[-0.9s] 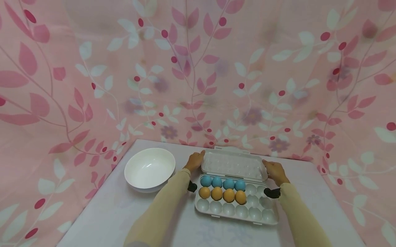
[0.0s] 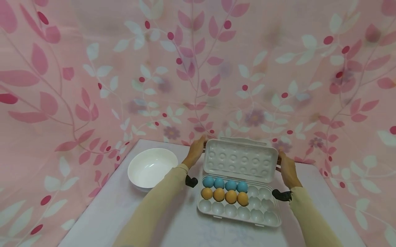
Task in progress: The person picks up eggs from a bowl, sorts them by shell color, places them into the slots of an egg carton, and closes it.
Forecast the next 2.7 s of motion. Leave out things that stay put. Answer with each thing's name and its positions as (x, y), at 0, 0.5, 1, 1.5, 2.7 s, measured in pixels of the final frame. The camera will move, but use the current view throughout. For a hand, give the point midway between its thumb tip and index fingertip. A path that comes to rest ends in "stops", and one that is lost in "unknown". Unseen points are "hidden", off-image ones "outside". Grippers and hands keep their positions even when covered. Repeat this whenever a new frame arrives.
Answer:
white plastic egg carton with hinged lid: (239, 181) (240, 186) (239, 193) (239, 196) (237, 200)
left hand: (207, 139) (216, 142) (228, 167) (226, 189) (224, 212)
right hand: (277, 152) (280, 155) (266, 170) (259, 189) (249, 211)

